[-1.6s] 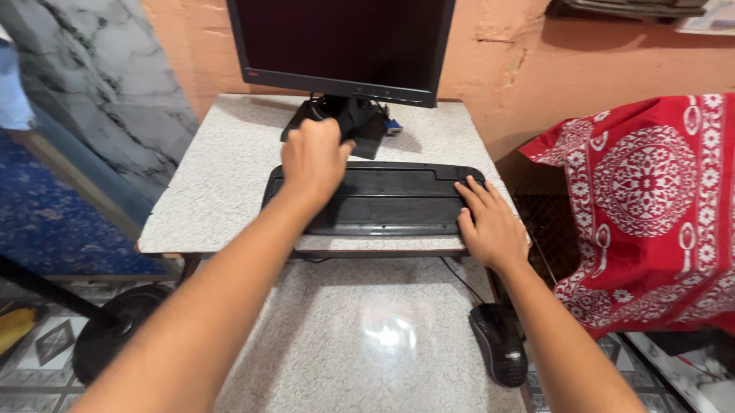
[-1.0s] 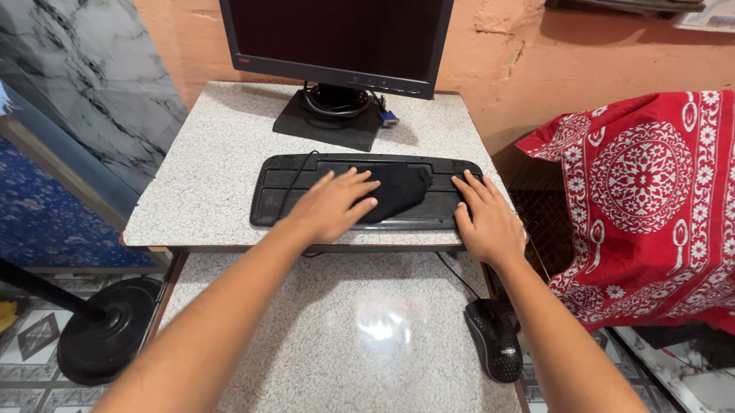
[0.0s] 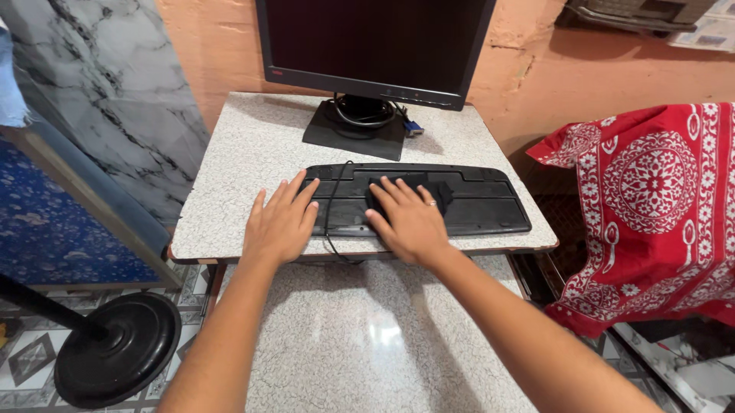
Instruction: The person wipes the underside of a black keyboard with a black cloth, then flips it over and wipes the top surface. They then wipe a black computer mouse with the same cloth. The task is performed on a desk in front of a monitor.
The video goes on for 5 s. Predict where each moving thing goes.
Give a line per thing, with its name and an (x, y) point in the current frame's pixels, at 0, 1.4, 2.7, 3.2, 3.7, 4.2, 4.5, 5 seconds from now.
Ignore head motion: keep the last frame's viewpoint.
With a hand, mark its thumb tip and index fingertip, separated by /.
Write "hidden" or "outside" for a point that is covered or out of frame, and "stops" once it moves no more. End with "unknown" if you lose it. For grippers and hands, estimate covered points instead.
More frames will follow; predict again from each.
black cloth: (413, 201) (416, 212) (484, 204) (484, 208) (389, 198) (478, 204) (447, 188) (470, 189)
left hand: (313, 206)/(314, 181) (314, 207)/(316, 183) (311, 209)/(317, 183) (328, 202)/(321, 170) (328, 198)/(321, 168) (330, 199)/(324, 169) stops
right hand: (369, 215)/(375, 184) (382, 217)/(374, 190) (464, 199)/(461, 179) (452, 204)/(457, 185) (358, 200)/(355, 184) (466, 204)/(457, 185) (434, 167)/(434, 154) (450, 172)/(446, 156)

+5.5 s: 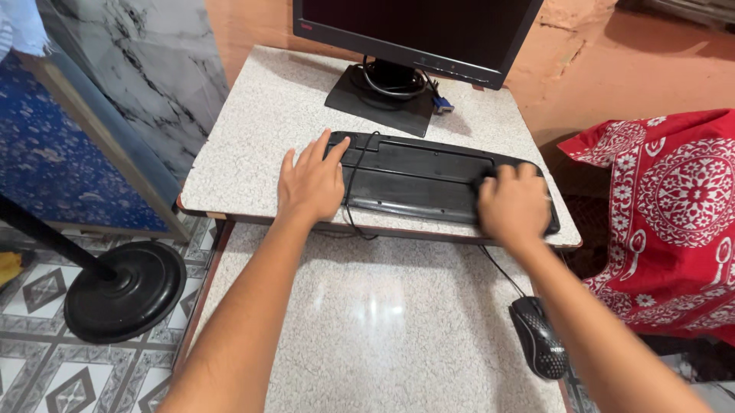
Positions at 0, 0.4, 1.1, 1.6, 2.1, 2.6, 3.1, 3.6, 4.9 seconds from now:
black cloth: (500, 202) (376, 181) (498, 219) (419, 196) (494, 199) (415, 197) (415, 199) (415, 199) (467, 178)
left hand: (337, 169)/(343, 141) (337, 169)/(342, 140) (335, 171)/(341, 143) (328, 167)/(326, 144) (335, 168)/(335, 143) (335, 169)/(335, 145) (335, 171)/(335, 147) (357, 165)/(354, 148) (469, 212)/(479, 186)
right hand: (487, 179)/(503, 175) (360, 185)/(366, 164) (487, 214)/(491, 195) (393, 199)/(393, 177) (483, 201)/(480, 179) (386, 188)/(401, 166) (498, 201)/(506, 171) (503, 200)/(507, 170) (506, 201)/(508, 169)

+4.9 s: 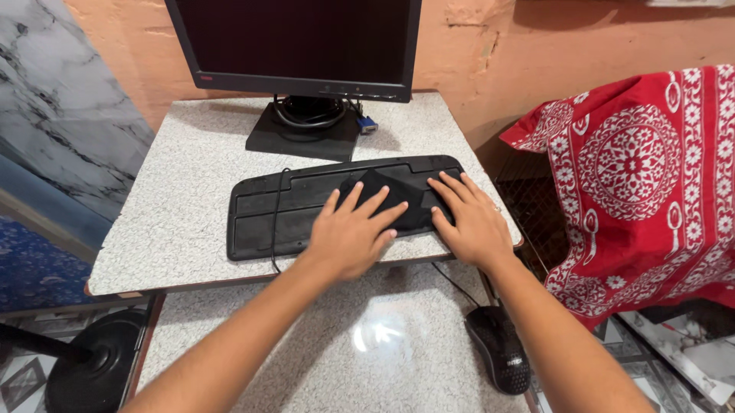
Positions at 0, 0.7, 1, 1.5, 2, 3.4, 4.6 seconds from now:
black cloth: (388, 198) (404, 195) (359, 184) (361, 198) (390, 201) (368, 199) (445, 186)
left hand: (394, 234)/(403, 204) (394, 217)/(403, 192) (358, 200)/(359, 180) (354, 214)/(362, 188) (386, 222)/(381, 192) (251, 208)/(247, 183) (243, 192)/(223, 172)
right hand: (434, 214)/(431, 181) (436, 215)/(434, 180) (434, 213)/(433, 180) (434, 213)/(432, 180) (435, 213)/(432, 181) (399, 198)/(411, 164) (463, 199)/(465, 181)

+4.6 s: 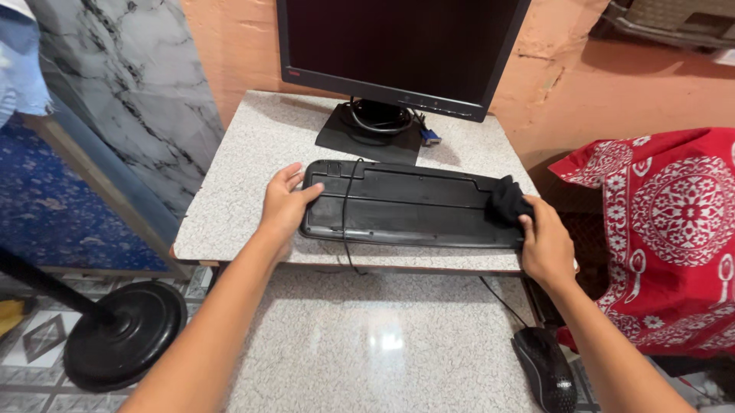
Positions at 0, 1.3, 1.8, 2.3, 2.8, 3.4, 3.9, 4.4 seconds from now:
black and beige keyboard: (413, 205) (335, 225) (398, 246) (398, 265) (322, 211) (313, 200) stops
black cloth: (508, 202) (526, 260) (526, 260) (526, 260) (526, 260) (509, 226) (622, 297) (637, 283)
black computer mouse: (544, 369) (544, 369) (544, 369) (544, 369) (544, 369) (544, 369) (544, 369) (573, 327)
left hand: (320, 182)/(301, 161) (421, 249)/(430, 233) (284, 191)/(252, 178) (287, 213)/(275, 198) (331, 233)/(303, 196) (336, 212)/(303, 186) (524, 319)/(550, 312) (562, 349)/(571, 302)
right hand: (523, 217)/(527, 200) (434, 195)/(403, 209) (522, 224)/(500, 232) (525, 234)/(502, 246) (427, 198)/(430, 224) (480, 228)/(484, 201) (574, 277)/(595, 247) (595, 253)/(617, 237)

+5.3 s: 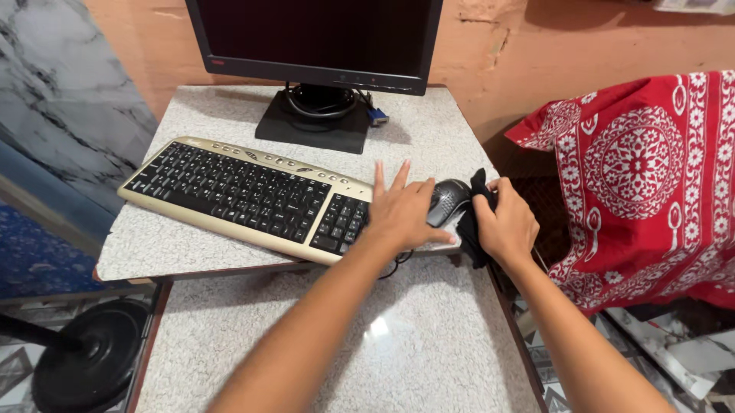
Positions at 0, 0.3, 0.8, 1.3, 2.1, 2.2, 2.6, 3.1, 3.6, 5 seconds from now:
black cloth: (477, 218) (475, 215) (409, 179) (416, 176) (420, 175) (400, 182) (431, 177) (414, 177) (398, 189) (404, 196)
black computer mouse: (446, 202) (444, 200) (426, 208) (429, 203) (430, 203) (431, 202) (436, 201) (429, 201) hidden hidden
left hand: (451, 246)/(430, 177) (445, 228)/(424, 203) (436, 228)/(417, 205) (438, 229)/(415, 199) (439, 229)/(415, 203) (436, 229)/(415, 214) (441, 230)/(416, 205) (440, 227)/(414, 198) (436, 230)/(412, 197) (430, 227)/(413, 198)
right hand: (478, 195)/(491, 189) (491, 195)/(498, 192) (433, 196)/(433, 177) (438, 167)/(440, 170) (458, 156)/(459, 168) (426, 183)/(431, 182) (460, 162)/(463, 181) (442, 180)/(440, 173) (434, 221)/(423, 196) (427, 220)/(418, 202)

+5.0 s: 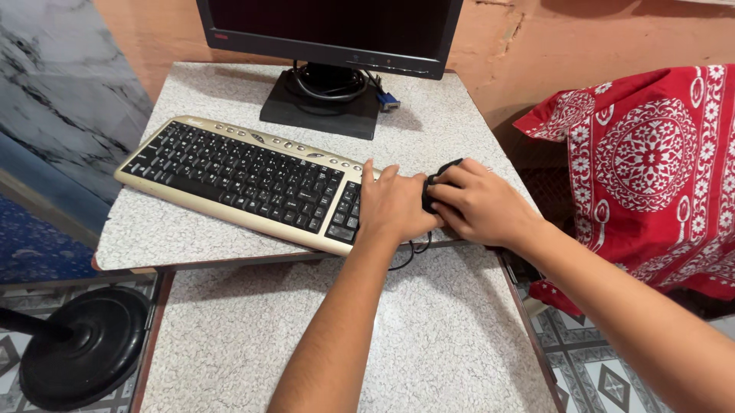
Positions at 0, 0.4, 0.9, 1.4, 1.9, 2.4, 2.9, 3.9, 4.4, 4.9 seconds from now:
black cloth: (443, 188) (465, 193) (435, 180) (482, 184) (488, 191) (500, 189) (452, 212) (455, 167) (461, 153) (480, 173)
black computer mouse: hidden (438, 193) (442, 188) (446, 184) (446, 192) (461, 194) (451, 192) (440, 185) (444, 187) (452, 194)
left hand: (443, 218)/(423, 187) (450, 221)/(422, 188) (436, 216)/(417, 184) (446, 215)/(420, 174) (404, 184)/(466, 174) (460, 202)/(462, 167) (426, 182)/(441, 163) (400, 180)/(415, 164) (398, 176)/(415, 162) (449, 161)/(405, 173)
right hand: (440, 211)/(431, 192) (465, 183)/(465, 165) (439, 187)/(441, 166) (488, 171)/(490, 160) (498, 173)/(500, 163) (507, 168)/(507, 161) (459, 243)/(445, 202) (456, 174)/(447, 155) (449, 146)/(462, 139) (488, 172)/(489, 159)

